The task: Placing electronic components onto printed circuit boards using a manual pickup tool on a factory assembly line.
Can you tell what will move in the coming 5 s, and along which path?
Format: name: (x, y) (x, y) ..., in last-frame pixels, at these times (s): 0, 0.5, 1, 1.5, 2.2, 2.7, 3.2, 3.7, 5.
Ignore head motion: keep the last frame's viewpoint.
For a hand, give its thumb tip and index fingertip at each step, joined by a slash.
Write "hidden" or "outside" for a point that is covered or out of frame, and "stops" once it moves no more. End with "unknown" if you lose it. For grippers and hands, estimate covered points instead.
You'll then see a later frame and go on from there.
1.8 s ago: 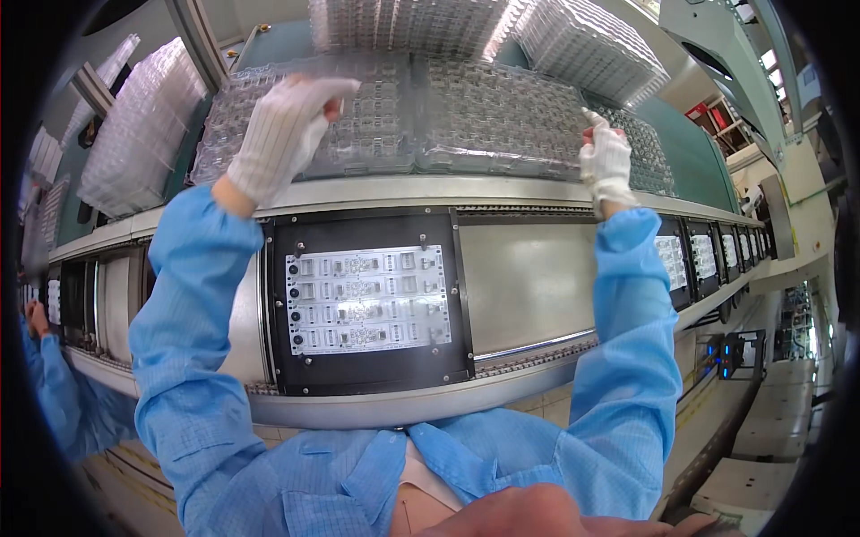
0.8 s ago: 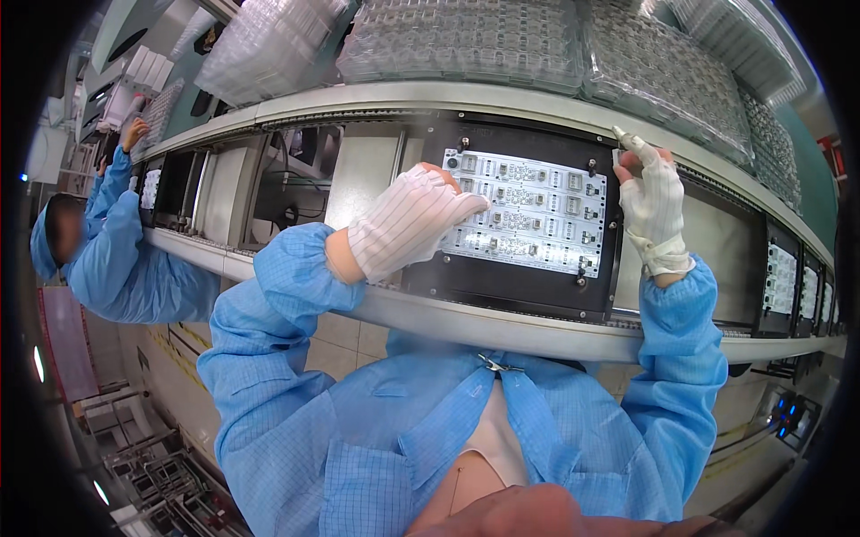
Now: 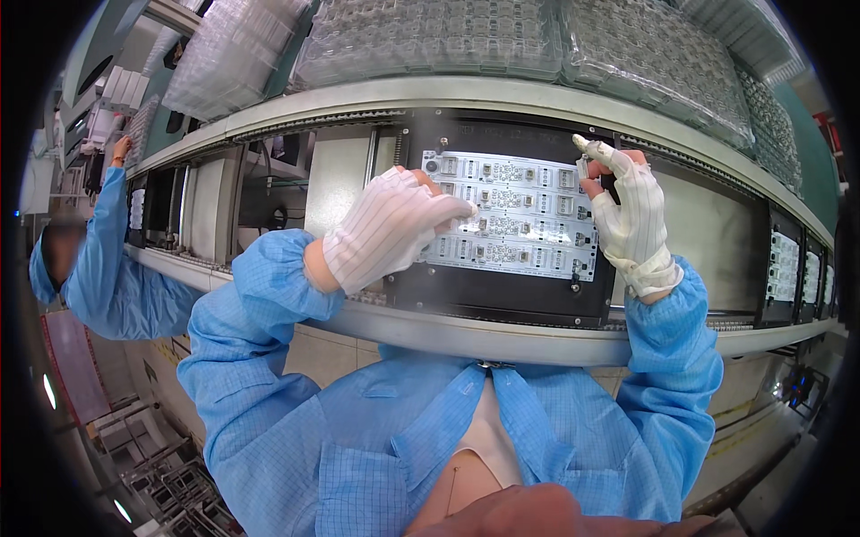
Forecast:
small metal connector: (582, 169) (569, 223) (572, 240) (578, 242) (586, 246) stops
small metal connector: hidden hidden hidden hidden hidden (714, 71) (708, 68) (635, 160) (591, 274)
left hand: (442, 228)/(465, 210) (444, 234)/(461, 223) (438, 201)/(447, 184) (423, 192)/(437, 175) outside (406, 7)/outside (482, 252)/(506, 234) (457, 251)/(487, 235) (253, 524)/outside
right hand: (589, 184)/(584, 141) (584, 223)/(579, 162) (590, 253)/(560, 206) (594, 242)/(554, 201) (642, 225)/(619, 185) (721, 84)/(709, 50) (716, 77)/(703, 39) (643, 173)/(645, 139) (600, 278)/(600, 242)

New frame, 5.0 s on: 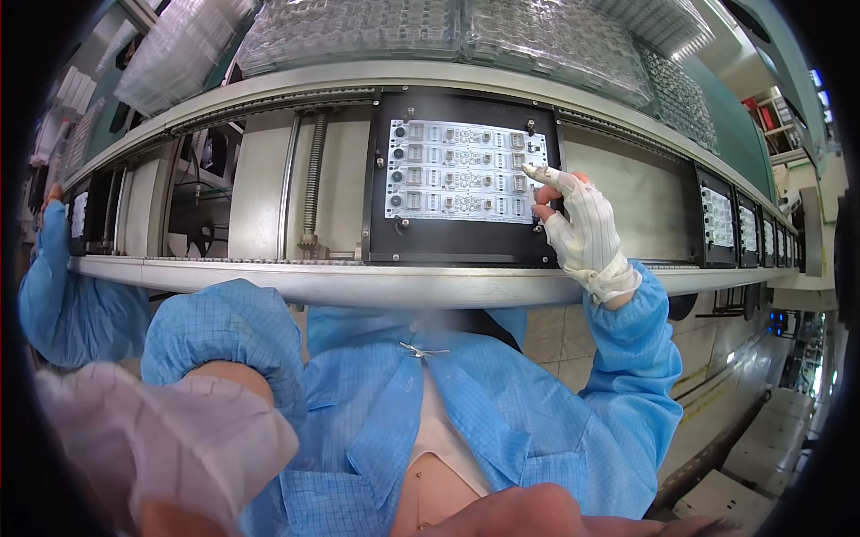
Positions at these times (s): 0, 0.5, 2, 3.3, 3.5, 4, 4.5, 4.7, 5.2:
black carrier pallet with white circuit board: (465, 173) (465, 173) (465, 173) (465, 173) (465, 173) (465, 173) (465, 173) (465, 173) (498, 165)
small metal connector: (535, 205) (520, 214) (525, 187) (525, 187) (525, 187) (525, 187) (525, 187) (525, 187) hidden
right hand: (544, 210)/(538, 172) (538, 217)/(529, 176) (540, 178)/(518, 151) (535, 204)/(509, 177) (542, 214)/(515, 184) (564, 101)/(541, 65) (545, 101)/(506, 67) (550, 114)/(517, 77) (555, 132)/(520, 88)

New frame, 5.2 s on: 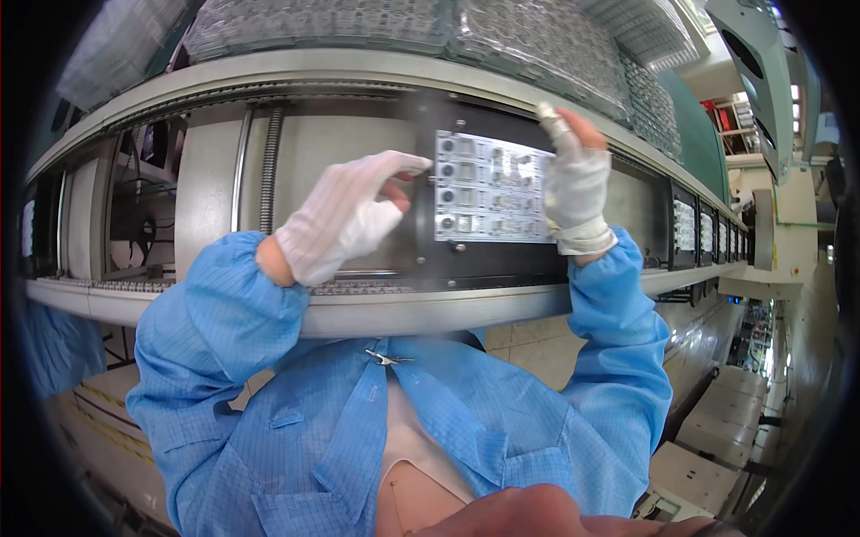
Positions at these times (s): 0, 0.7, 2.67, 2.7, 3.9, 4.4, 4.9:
black carrier pallet with white circuit board: (501, 191) (514, 189) (552, 201) (558, 198) (644, 200) stops
black carrier pallet with white circuit board: hidden hidden hidden hidden hidden (43, 220) (112, 196)
left hand: (394, 202)/(421, 165) (401, 185)/(425, 160) (478, 208)/(494, 165) (484, 211)/(498, 167) (44, 233)/(45, 236) (67, 242)/(67, 247) (181, 256)/(173, 241)
right hand: (554, 153)/(530, 107) (493, 99)/(458, 54) (582, 211)/(586, 180) (557, 224)/(555, 199) (549, 223)/(549, 215) (543, 81)/(535, 62) (505, 3)/outside

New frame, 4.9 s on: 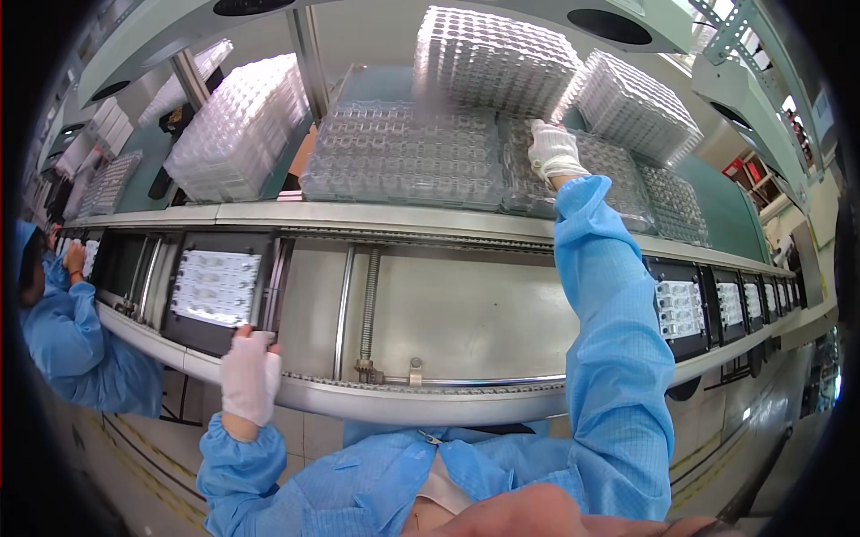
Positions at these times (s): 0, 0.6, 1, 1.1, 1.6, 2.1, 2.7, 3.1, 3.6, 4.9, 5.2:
black carrier pallet with white circuit board: (215, 286) (412, 310) stops
small metal connector: hidden (517, 175) (514, 258) (508, 263) (490, 270) (493, 278) (462, 282) (446, 277) stops
square metal USB socket: hidden hidden hidden hidden (369, 276) (379, 274) (363, 275) (354, 270) (351, 268) (359, 270) (359, 270)
left hand: (273, 350)/(267, 337) (442, 318)/(465, 288) (338, 137)/(351, 126) (337, 135)/(349, 127) (364, 273)/(384, 260) (374, 274)/(393, 262) (360, 277)/(380, 261) (354, 279)/(370, 254) (346, 273)/(357, 254) (334, 231)/(357, 203) (360, 298)/(377, 279)
right hand: (538, 141)/(533, 122) (525, 175)/(511, 145) (527, 271)/(509, 236) (518, 277)/(504, 240) (501, 282)/(490, 246) (497, 291)/(491, 256) (478, 286)/(460, 238) (470, 280)/(435, 250) (472, 276)/(436, 246) (510, 124)/(496, 102) (494, 165)/(475, 130)

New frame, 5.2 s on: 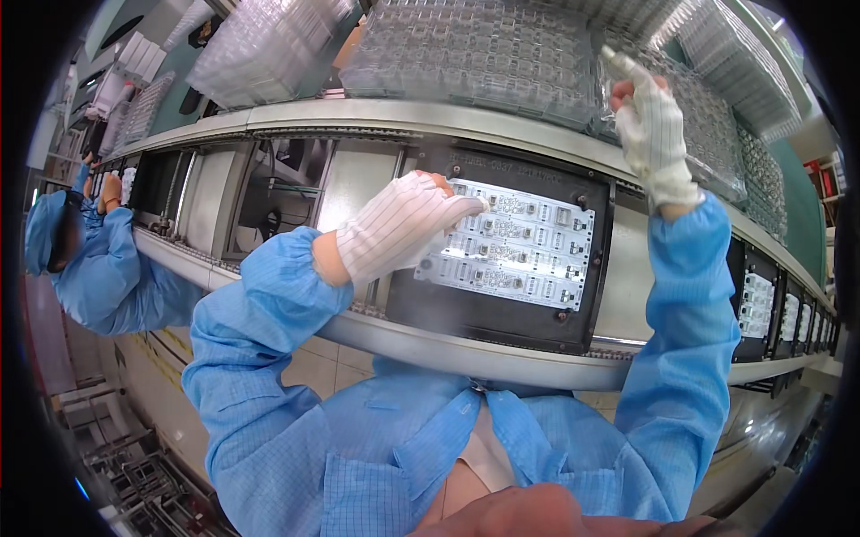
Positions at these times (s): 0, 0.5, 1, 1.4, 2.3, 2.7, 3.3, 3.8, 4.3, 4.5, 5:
small metal connector: (614, 94) (611, 185) (591, 198) (579, 208) (558, 237) (558, 238) (560, 242) stops
small metal connector: hidden hidden hidden hidden hidden hidden hidden hidden hidden (582, 87) (582, 211)
square metal USB socket: (449, 159) (456, 192) (461, 222) (458, 221) (451, 219) stops
square metal USB socket: hidden hidden hidden hidden hidden hidden hidden hidden (439, 228) (452, 250) hidden
left hand: (450, 225)/(476, 207) (445, 219)/(478, 204) (447, 219)/(479, 203) (449, 222)/(475, 216) (423, 207)/(440, 194) (422, 211)/(438, 199) (399, 45)/(413, 31) (374, 27)/(393, 7) (443, 222)/(467, 203) (451, 249)/(471, 236) (453, 247)/(474, 236)
right hand: (625, 98)/(612, 52) (617, 197)/(623, 154) (597, 212)/(598, 175) (590, 222)/(595, 172) (577, 256)/(549, 217) (583, 252)/(556, 210) (584, 255)/(562, 218) (630, 50)/(616, 18) (621, 37)/(600, 8) (594, 88)/(566, 50) (591, 226)/(577, 185)

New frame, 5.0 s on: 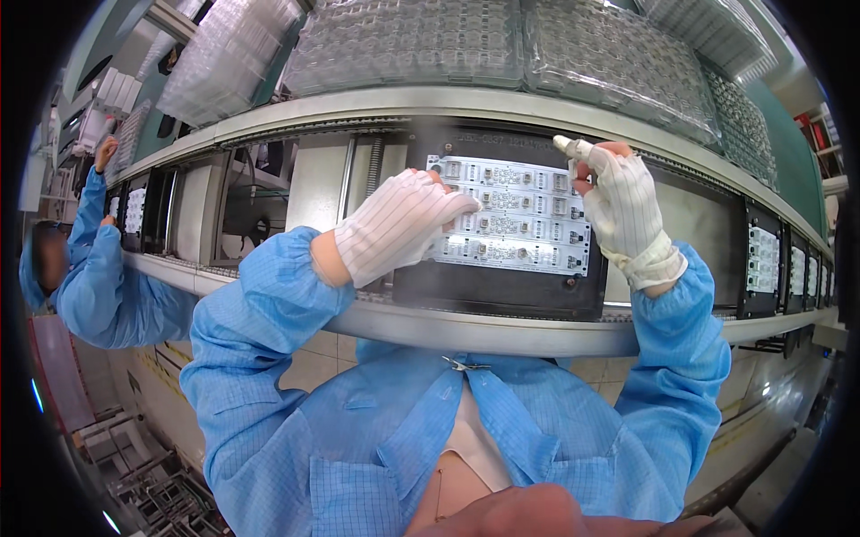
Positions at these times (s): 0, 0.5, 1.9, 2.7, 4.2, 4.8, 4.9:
small metal connector: (574, 169) (565, 233) (561, 229) hidden (565, 232) stops
small metal connector: hidden hidden hidden hidden (549, 40) (617, 158) (605, 148)
left hand: (448, 224)/(467, 209) (444, 229)/(474, 219) (431, 218)/(448, 200) (420, 200)/(435, 185) (444, 221)/(462, 206) (451, 249)/(474, 239) (445, 245)/(469, 231)
right hand: (586, 185)/(564, 142) (580, 240)/(566, 186) (578, 241)/(552, 212) (554, 259)/(526, 217) (567, 46)/(541, 10) (615, 164)/(632, 146) (602, 154)/(615, 134)

